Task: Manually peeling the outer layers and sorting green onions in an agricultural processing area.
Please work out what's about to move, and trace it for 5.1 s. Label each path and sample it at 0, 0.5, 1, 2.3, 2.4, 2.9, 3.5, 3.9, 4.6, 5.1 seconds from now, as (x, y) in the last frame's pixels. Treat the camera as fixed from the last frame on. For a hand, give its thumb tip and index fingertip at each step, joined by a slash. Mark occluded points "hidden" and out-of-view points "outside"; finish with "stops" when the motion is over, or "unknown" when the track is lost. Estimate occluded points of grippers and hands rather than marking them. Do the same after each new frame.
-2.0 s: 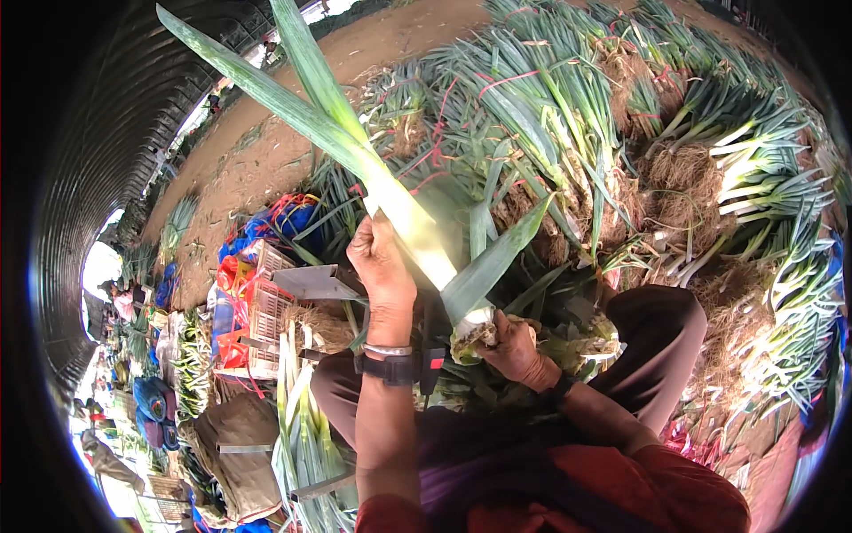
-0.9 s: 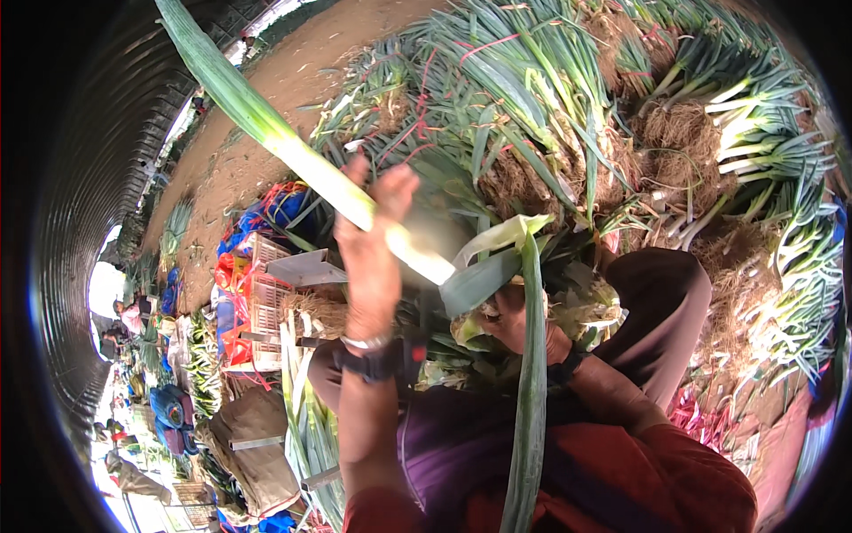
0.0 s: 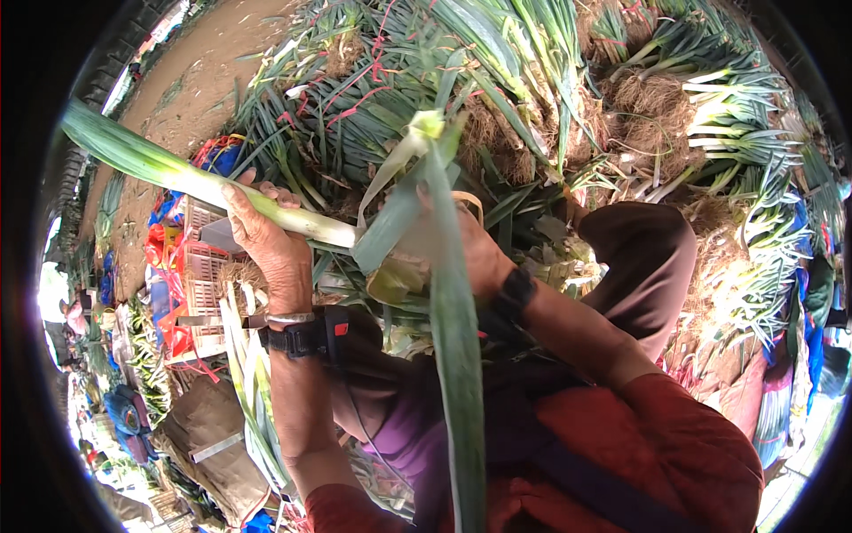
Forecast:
large green onion: (233, 195) (210, 227) (249, 176) (244, 217) (237, 238) (265, 229) (278, 211) (279, 212) (278, 242) (277, 214)
left hand: (232, 190)/(255, 179) (185, 227)/(210, 203) (221, 176)/(267, 156) (185, 219)/(230, 201) (181, 231)/(223, 213) (196, 213)/(253, 189) (220, 208)/(285, 198) (240, 182)/(282, 192) (218, 213)/(258, 230) (219, 186)/(269, 168)
right hand: (408, 239)/(405, 215) (540, 249)/(543, 230) (385, 253)/(357, 221) (480, 239)/(480, 235) (523, 255)/(526, 251) (391, 285)/(403, 284) (396, 275)/(392, 256) (417, 269)/(416, 261) (411, 292)/(410, 285) (433, 281)/(435, 281)

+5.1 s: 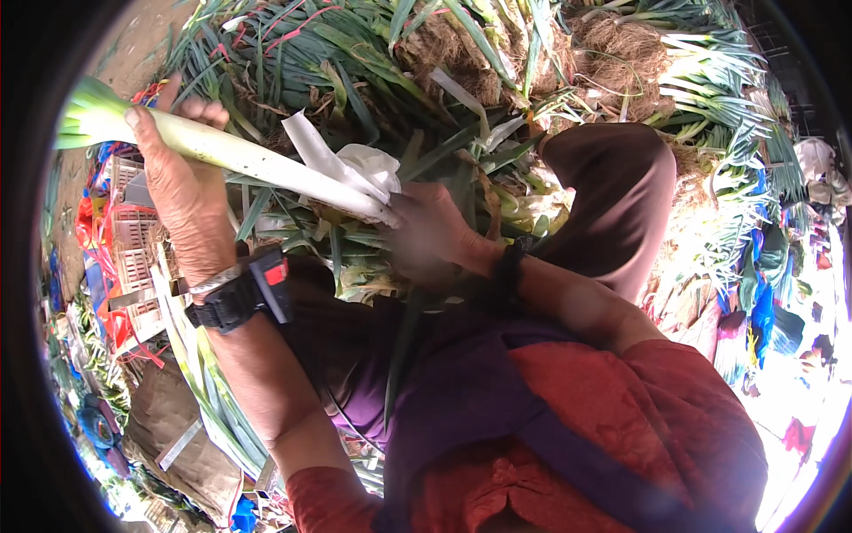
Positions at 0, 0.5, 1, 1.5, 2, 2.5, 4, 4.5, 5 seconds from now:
large green onion: (200, 141) (202, 150) (219, 146) (221, 161) (212, 155) (212, 181) (203, 184) (203, 184) (205, 200)
left hand: (126, 110)/(191, 80) (118, 133)/(177, 110) (125, 122)/(186, 100) (101, 146)/(159, 98) (131, 113)/(167, 115) (88, 176)/(136, 140) (91, 161)/(130, 142) (94, 156)/(133, 135) (69, 208)/(112, 137)
right hand: (390, 211)/(392, 211) (390, 211)/(383, 210) (383, 196)/(376, 194) (395, 242)/(377, 239) (404, 215)/(395, 205) (394, 207)/(383, 211) (409, 231)/(401, 216) (397, 243)/(396, 224) (400, 256)/(385, 243)

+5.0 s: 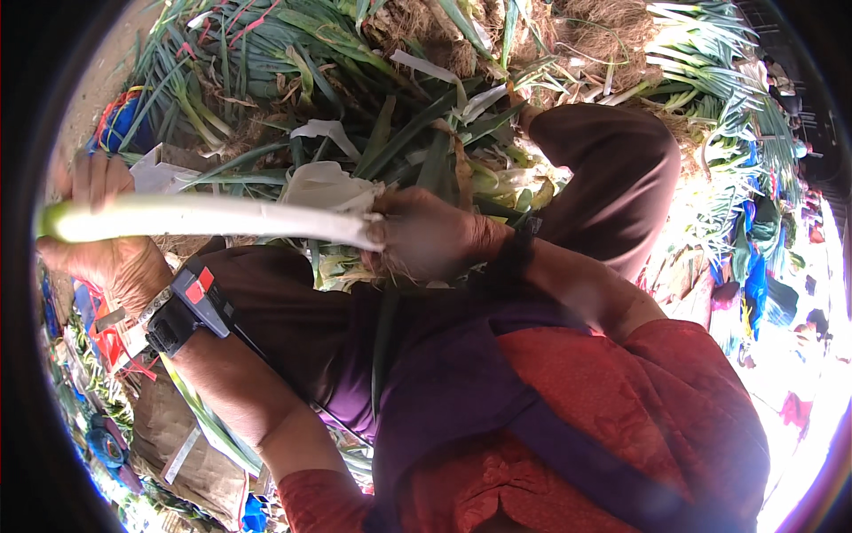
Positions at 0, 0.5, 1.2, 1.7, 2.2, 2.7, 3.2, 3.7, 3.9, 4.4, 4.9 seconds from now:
large green onion: (160, 213) (155, 212) (147, 204) (143, 162) (170, 155) (161, 150) hidden (205, 63) (214, 120) (262, 155) outside
right hand: (370, 246)/(354, 233) (384, 209)/(370, 196) (407, 201)/(399, 191) (455, 131)/(447, 119) (425, 86)/(419, 70) (399, 221)/(379, 193) (352, 141)/(343, 122) (440, 229)/(434, 218) (497, 172)/(490, 154) (422, 148)/(427, 136) (587, 35)/(584, 45)

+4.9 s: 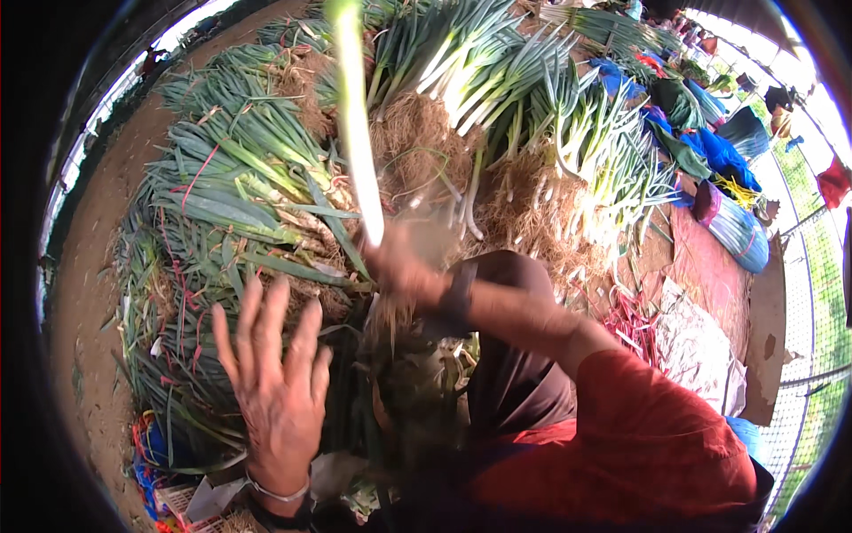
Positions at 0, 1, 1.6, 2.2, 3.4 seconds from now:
green onion with dirty outer skin: hidden hidden (258, 383) (255, 386) (248, 455)
left hand: (313, 360)/(310, 306) (236, 492)/(225, 481) (259, 498)/(242, 482) (261, 479)/(246, 461) (187, 464)/(194, 436)
right hand: (359, 245)/(367, 251) (283, 370)/(284, 368) (298, 396)/(304, 386) (328, 415)/(337, 401) (374, 465)/(359, 442)

